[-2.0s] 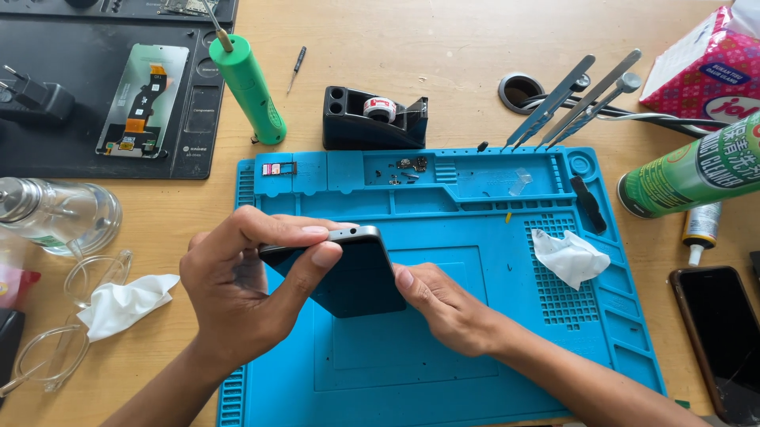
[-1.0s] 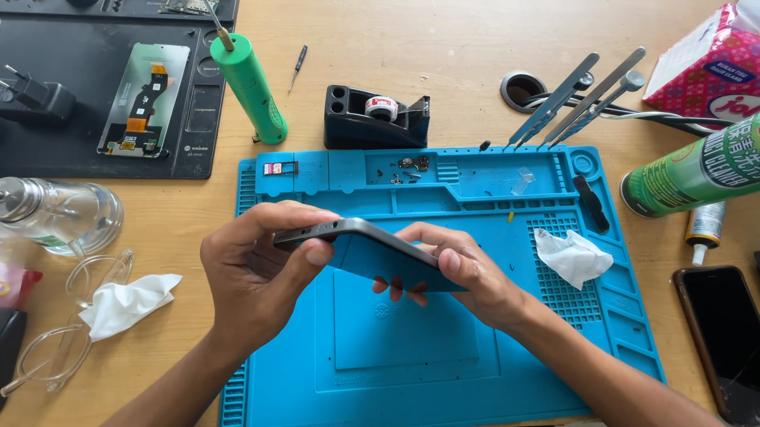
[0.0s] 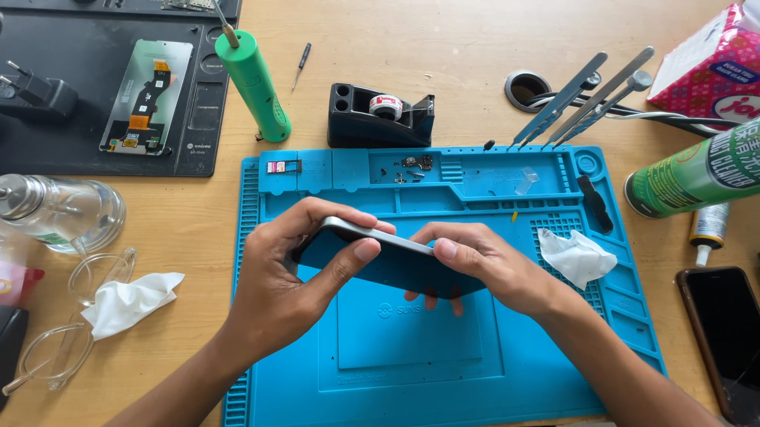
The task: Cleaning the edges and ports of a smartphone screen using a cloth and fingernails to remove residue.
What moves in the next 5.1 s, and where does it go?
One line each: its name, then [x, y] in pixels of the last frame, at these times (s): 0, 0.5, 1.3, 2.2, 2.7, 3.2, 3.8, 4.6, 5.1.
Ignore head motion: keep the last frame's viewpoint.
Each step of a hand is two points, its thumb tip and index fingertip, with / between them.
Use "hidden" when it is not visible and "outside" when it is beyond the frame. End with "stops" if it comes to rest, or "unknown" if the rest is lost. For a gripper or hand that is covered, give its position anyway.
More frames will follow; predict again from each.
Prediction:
silver-edged smartphone: [392, 259] [387, 268] [413, 253] [412, 247] [424, 262] [422, 261] [421, 259] [412, 243] [409, 268]
left hand: [377, 248]/[374, 224] [382, 270]/[377, 243] [391, 309]/[385, 275] [388, 278]/[395, 252] [387, 286]/[393, 262] [384, 284]/[392, 260] [385, 284]/[391, 261] [375, 236]/[379, 224] [375, 243]/[378, 238]
right hand: [438, 242]/[404, 263] [439, 252]/[400, 270] [441, 287]/[435, 196] [426, 262]/[413, 217] [438, 171]/[437, 153] [409, 96]/[419, 109] [441, 80]/[440, 93] [434, 79]/[437, 90] [432, 87]/[433, 105]

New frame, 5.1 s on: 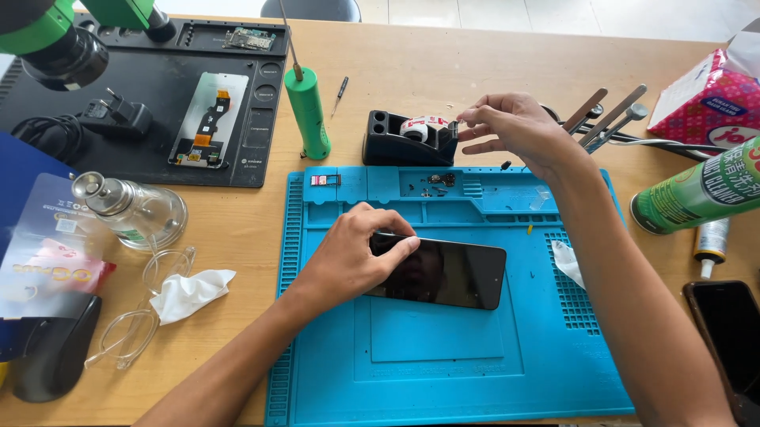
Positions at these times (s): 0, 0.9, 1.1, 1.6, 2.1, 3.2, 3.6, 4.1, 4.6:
silver-edged smartphone: [435, 272] [424, 274] [424, 274] [424, 274] [424, 274] [424, 274] [424, 274] [424, 275] [445, 287]
small piece of clear tape: [450, 125] [463, 123] [462, 124] [463, 128] [463, 128] [468, 120] [458, 155] [443, 207] [482, 177]
left hand: [410, 244]/[412, 241] [454, 118]/[455, 119] [452, 126]/[445, 132] [446, 119]/[439, 132] [442, 117]/[439, 131] [447, 118]/[441, 129] [421, 103]/[430, 93] [419, 207]/[427, 205] [410, 267]/[416, 223]
right hand: [460, 112]/[460, 128] [467, 118]/[457, 134] [468, 120]/[460, 135] [466, 123]/[458, 138] [467, 124]/[456, 138] [470, 113]/[466, 126] [448, 215]/[441, 170] [458, 308]/[441, 208] [479, 276]/[481, 179]

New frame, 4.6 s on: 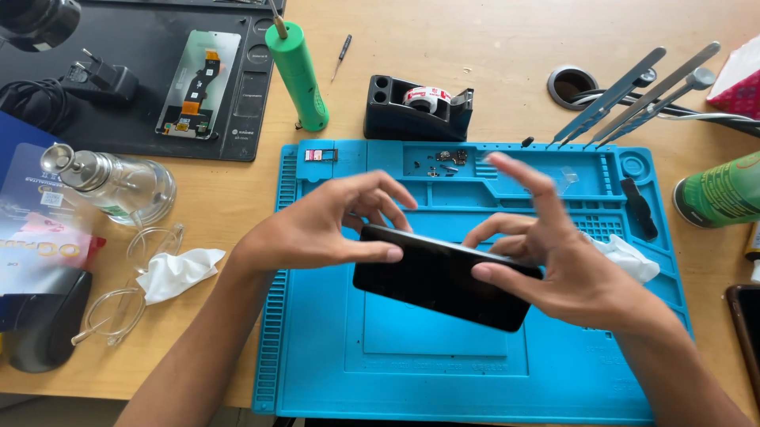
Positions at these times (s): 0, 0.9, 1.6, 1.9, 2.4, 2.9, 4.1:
silver-edged smartphone: [444, 278] [412, 249] [418, 257] [419, 257] [422, 266] [426, 274] [432, 282]
small piece of clear tape: [490, 159] [545, 193] [503, 214] [495, 223] [492, 262] [487, 276] [488, 285]
left hand: [400, 260]/[411, 210] [440, 250]/[426, 176] [439, 227]/[440, 200] [434, 225]/[440, 201] [435, 229]/[442, 212] [467, 266]/[457, 225] [481, 289]/[458, 249]
right hand: [479, 273]/[488, 161] [449, 289]/[535, 198] [511, 228]/[505, 215] [505, 241]/[500, 220] [507, 264]/[554, 240] [502, 281]/[554, 250] [502, 291]/[555, 257]

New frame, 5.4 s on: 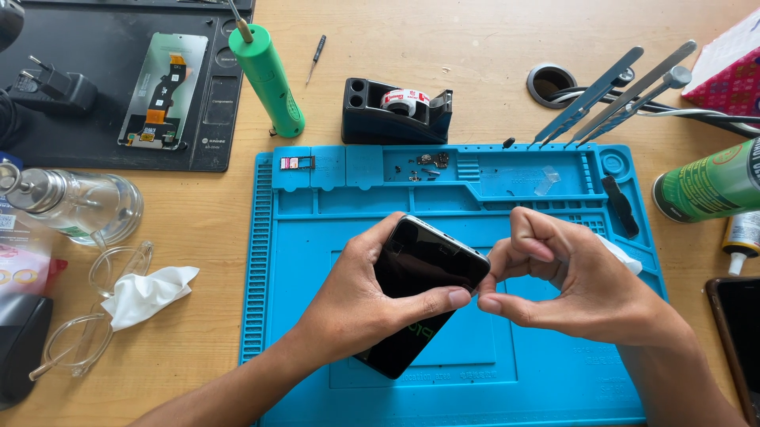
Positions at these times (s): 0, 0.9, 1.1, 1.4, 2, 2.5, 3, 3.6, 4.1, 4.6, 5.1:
silver-edged smartphone: [418, 293] [409, 306] [411, 312] [415, 320] [419, 333] [418, 339] [417, 355] [422, 324] [389, 276] [398, 281] [407, 298]
small piece of clear tape: [475, 297] [470, 306] [466, 311] [467, 317] [464, 326] hidden hidden hidden [456, 250] [464, 270] hidden
left hand: [467, 299]/[439, 262] [455, 306]/[430, 247] [454, 308]/[434, 249] [453, 314]/[442, 257] [449, 322]/[449, 268] [441, 319]/[456, 271] [444, 331]/[476, 294] [453, 310]/[453, 249] [437, 282]/[418, 232] [447, 292]/[427, 246] [458, 312]/[441, 258]
right hand: [485, 302]/[545, 269] [480, 307]/[551, 281] [478, 309]/[548, 283] [479, 315]/[548, 285] [476, 324]/[545, 295] [463, 331]/[540, 306] [457, 349]/[463, 290] [488, 241]/[495, 212] [474, 281]/[470, 250] [468, 294]/[478, 266] [460, 310]/[470, 287]

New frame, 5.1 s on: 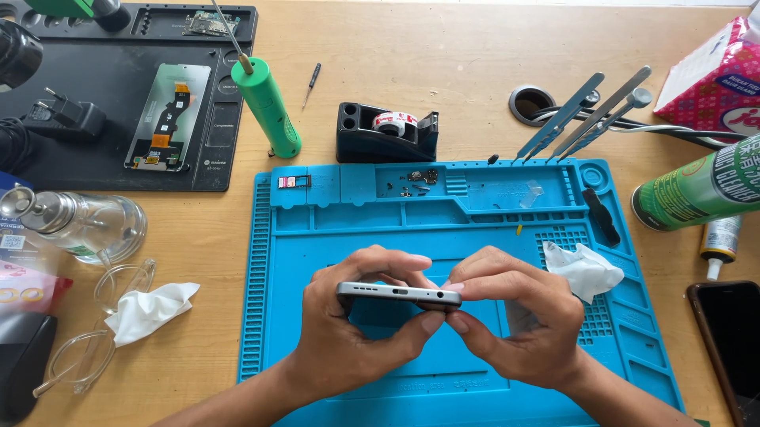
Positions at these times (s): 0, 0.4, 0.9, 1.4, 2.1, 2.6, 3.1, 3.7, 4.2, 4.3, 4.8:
silver-edged smartphone: [398, 305] [419, 341] [420, 323] [423, 313] [416, 301] [415, 303] [416, 301] [382, 259] [385, 259] [382, 252] [422, 240]
left hand: [445, 316]/[427, 266] [454, 363]/[440, 282] [445, 347]/[429, 265] [417, 337]/[433, 283] [358, 277]/[424, 268] [356, 279]/[420, 270] [358, 280]/[419, 267] [323, 220]/[338, 195] [319, 223]/[344, 200] [318, 222]/[329, 193] [330, 217]/[325, 176]
right hand: [448, 316]/[456, 293] [460, 347]/[467, 329] [460, 333]/[457, 311] [473, 342]/[448, 297] [475, 291]/[473, 261] [472, 295]/[471, 272] [476, 292]/[471, 267] [496, 221]/[467, 212] [495, 219]/[475, 177] [462, 249]/[465, 174] [418, 312]/[438, 199]

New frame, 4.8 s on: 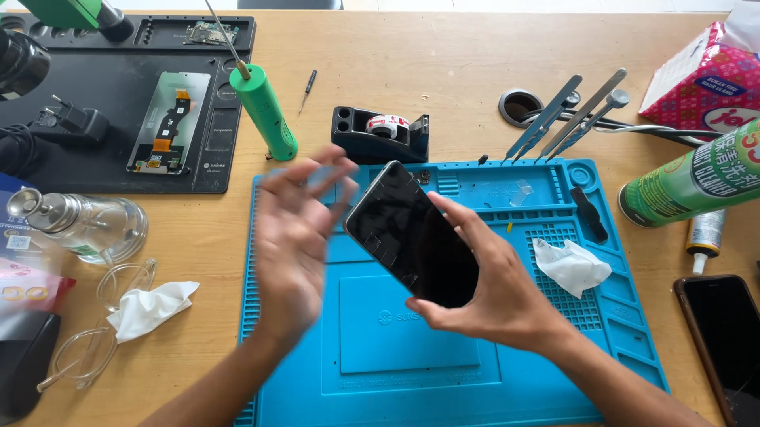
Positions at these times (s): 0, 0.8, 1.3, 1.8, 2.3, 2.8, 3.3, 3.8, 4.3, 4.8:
silver-edged smartphone: [413, 237] [393, 336] [403, 335] stops
left hand: [322, 213]/[318, 175] [397, 120]/[402, 112] [400, 132]/[407, 117] [402, 126]/[408, 108] [405, 125]/[406, 114] [406, 123]/[411, 111] [412, 120]/[416, 112] stops
right hand: [409, 306]/[427, 197] [419, 373]/[375, 296] [413, 204]/[407, 171] [422, 108]/[420, 104] [415, 122]/[412, 119] [421, 116]/[420, 127] [429, 120]/[423, 132] [432, 120]/[423, 131] [431, 121]/[425, 131] [427, 115]/[425, 130]

